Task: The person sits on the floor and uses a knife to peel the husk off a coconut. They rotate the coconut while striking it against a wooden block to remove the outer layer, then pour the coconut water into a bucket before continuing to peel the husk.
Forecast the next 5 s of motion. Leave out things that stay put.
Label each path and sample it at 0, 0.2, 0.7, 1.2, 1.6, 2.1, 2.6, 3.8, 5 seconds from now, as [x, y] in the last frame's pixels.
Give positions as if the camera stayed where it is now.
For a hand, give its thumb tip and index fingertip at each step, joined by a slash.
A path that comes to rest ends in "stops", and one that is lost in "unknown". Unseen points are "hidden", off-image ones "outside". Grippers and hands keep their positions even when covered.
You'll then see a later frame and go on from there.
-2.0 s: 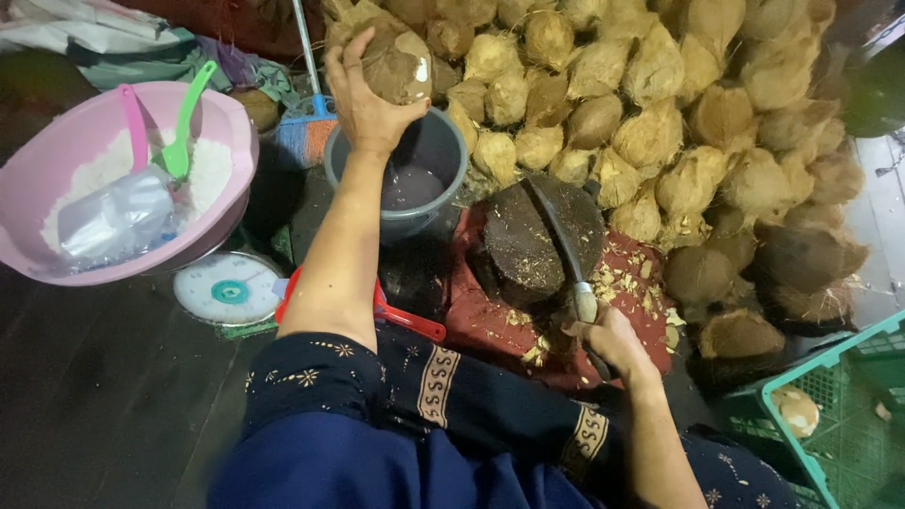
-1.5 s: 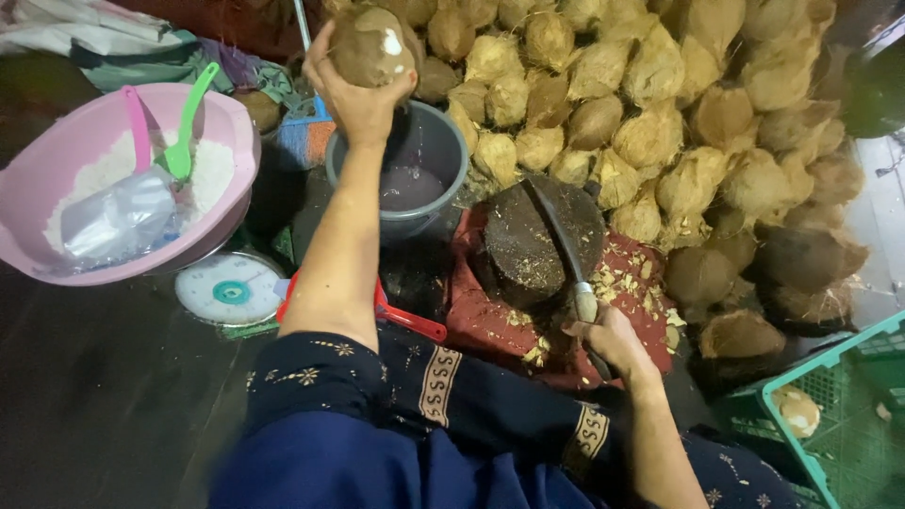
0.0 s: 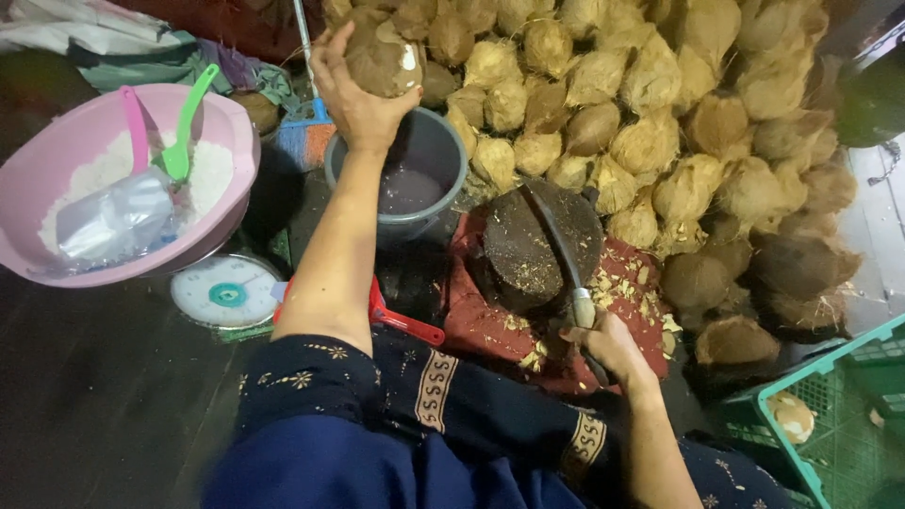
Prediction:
left hand: [414, 81]/[354, 28] [416, 74]/[354, 26] [404, 71]/[331, 29] [408, 85]/[357, 32] [419, 101]/[377, 41] [400, 78]/[329, 34] [402, 82]/[336, 36] [416, 99]/[370, 39] [398, 80]/[340, 41]

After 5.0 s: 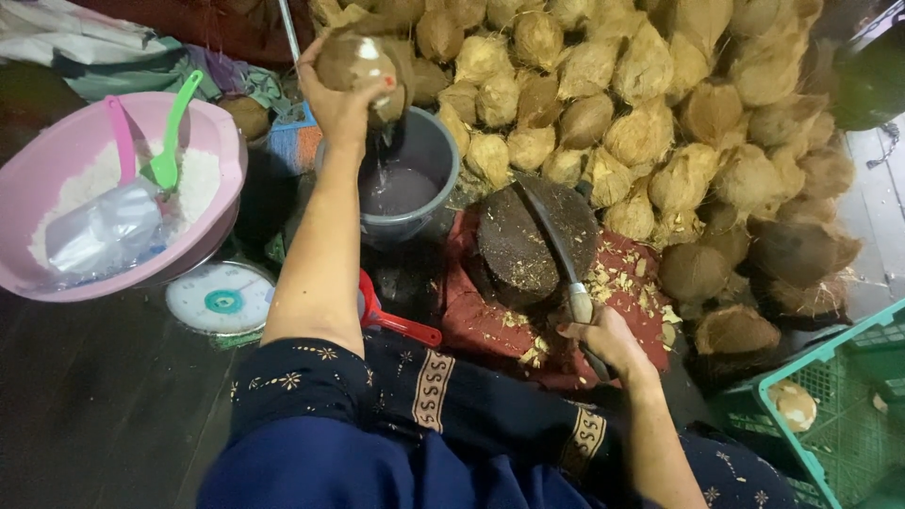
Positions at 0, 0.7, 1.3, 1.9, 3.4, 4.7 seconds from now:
partly peeled brown coconut with white patches: [361, 71] [370, 63] [364, 67] [373, 51] [362, 42] [376, 89]
left hand: [386, 81]/[326, 43] [400, 92]/[339, 37] [395, 90]/[332, 39] [401, 81]/[340, 25] [402, 60]/[316, 13] [402, 104]/[344, 56]

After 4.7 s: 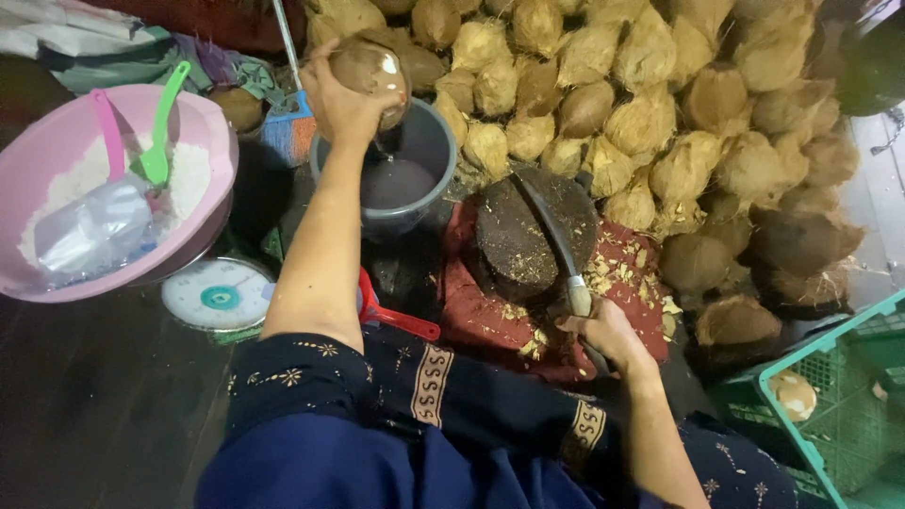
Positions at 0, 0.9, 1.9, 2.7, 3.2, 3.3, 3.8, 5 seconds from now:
partly peeled brown coconut with white patches: [369, 79] [361, 55] [356, 61] [376, 71] [541, 206] [541, 209] [549, 213] [548, 216]
long curved knife: [571, 270] [574, 271] [573, 272] [573, 270] [588, 283] [587, 290] [635, 273] [607, 278]
left hand: [396, 95]/[336, 46] [393, 85]/[332, 29] [390, 85]/[324, 37] [411, 90]/[349, 38] [569, 227]/[515, 177] [571, 231]/[516, 181] [566, 259]/[547, 181] [561, 256]/[540, 190]
right hand: [562, 326]/[574, 321] [562, 325]/[576, 322] [562, 326]/[575, 322] [562, 323]/[569, 317] [563, 342]/[568, 320] [563, 343]/[567, 321] [581, 308]/[612, 290] [576, 325]/[586, 309]

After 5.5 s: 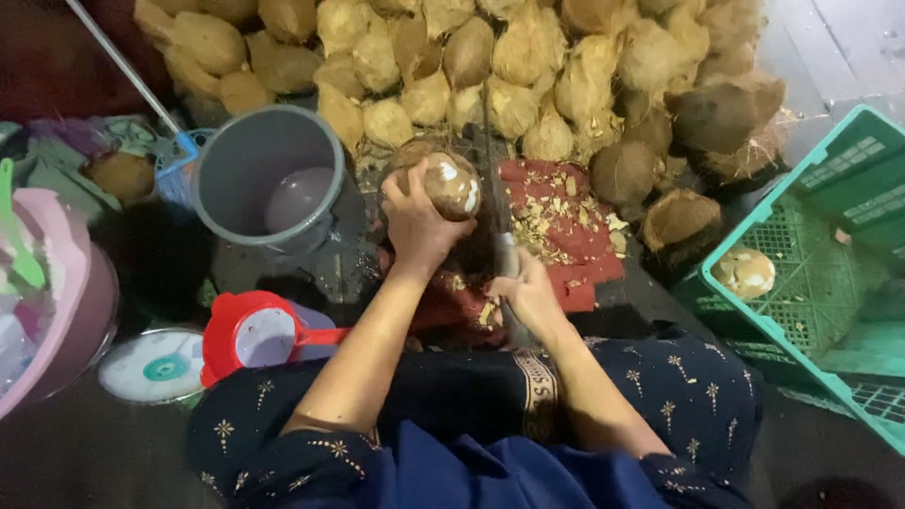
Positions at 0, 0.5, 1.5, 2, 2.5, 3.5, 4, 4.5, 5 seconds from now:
long curved knife: [503, 226] [507, 213] [480, 229] [477, 212] [487, 230] [499, 237] [503, 214] [485, 181] [493, 226]
left hand: [470, 223]/[421, 166] [466, 225]/[418, 165] [459, 209]/[406, 155] [455, 218]/[422, 135] [462, 236]/[443, 160] [455, 234]/[440, 167] [446, 234]/[447, 171] [456, 229]/[410, 150] [460, 224]/[426, 153]
right hand: [488, 293]/[491, 265] [491, 291]/[493, 256] [474, 275]/[485, 271] [467, 267]/[475, 243] [474, 289]/[478, 269] [479, 294]/[485, 278] [471, 281]/[484, 256] [465, 265]/[480, 240] [480, 283]/[483, 269]

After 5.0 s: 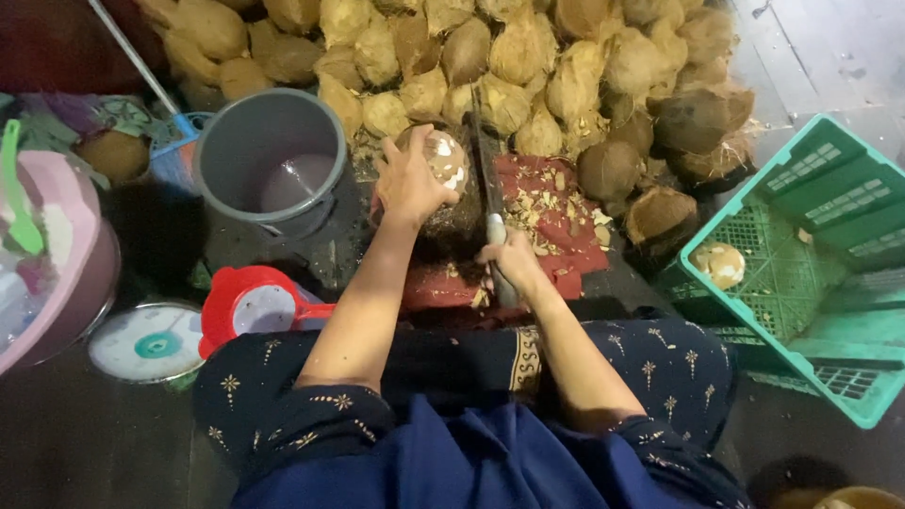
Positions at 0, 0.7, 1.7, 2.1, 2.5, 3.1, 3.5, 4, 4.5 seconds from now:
long curved knife: [492, 206] [495, 190] [479, 204] [489, 209] [504, 176] [503, 185] [487, 203] [481, 202] [480, 208]
left hand: [461, 203]/[431, 135] [453, 208]/[417, 133] [467, 204]/[410, 157] [463, 203]/[405, 154] [463, 208]/[415, 147] [462, 204]/[414, 145] [452, 211]/[418, 139] [445, 211]/[430, 137] [444, 206]/[432, 126]
right hand: [479, 260]/[481, 248] [478, 252]/[487, 233] [465, 268]/[472, 256] [466, 264]/[474, 253] [476, 243]/[489, 220] [466, 245]/[484, 227] [469, 254]/[479, 247] [466, 250]/[472, 240] [462, 249]/[469, 248]

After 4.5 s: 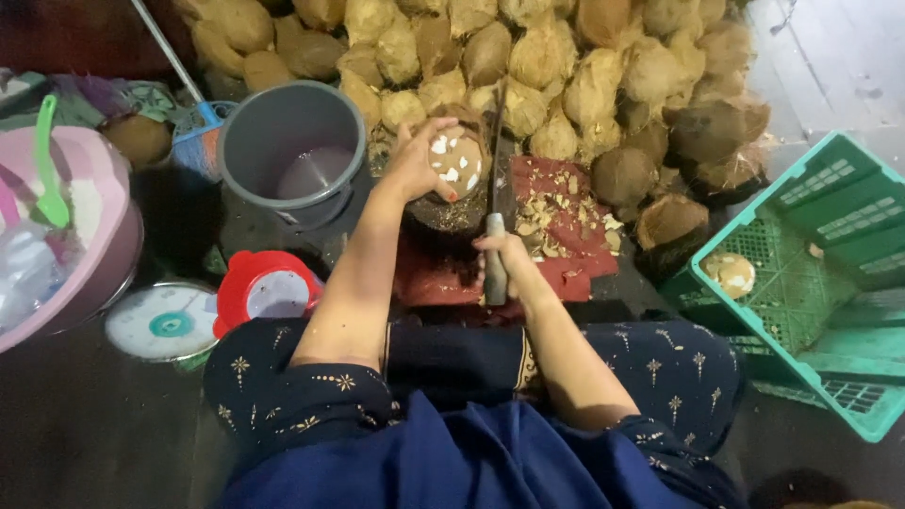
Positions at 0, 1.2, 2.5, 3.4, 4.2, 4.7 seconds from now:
long curved knife: [493, 204] [504, 193] [504, 183] [489, 195] [501, 210] [490, 198]
left hand: [459, 199]/[451, 119] [466, 162]/[460, 125] [475, 190]/[447, 122] [473, 198]/[445, 125] [473, 201]/[427, 130] [479, 198]/[443, 128]
right hand: [474, 242]/[480, 242] [480, 240]/[487, 231] [481, 232]/[491, 222] [469, 232]/[481, 228] [480, 248]/[487, 250] [469, 242]/[477, 235]

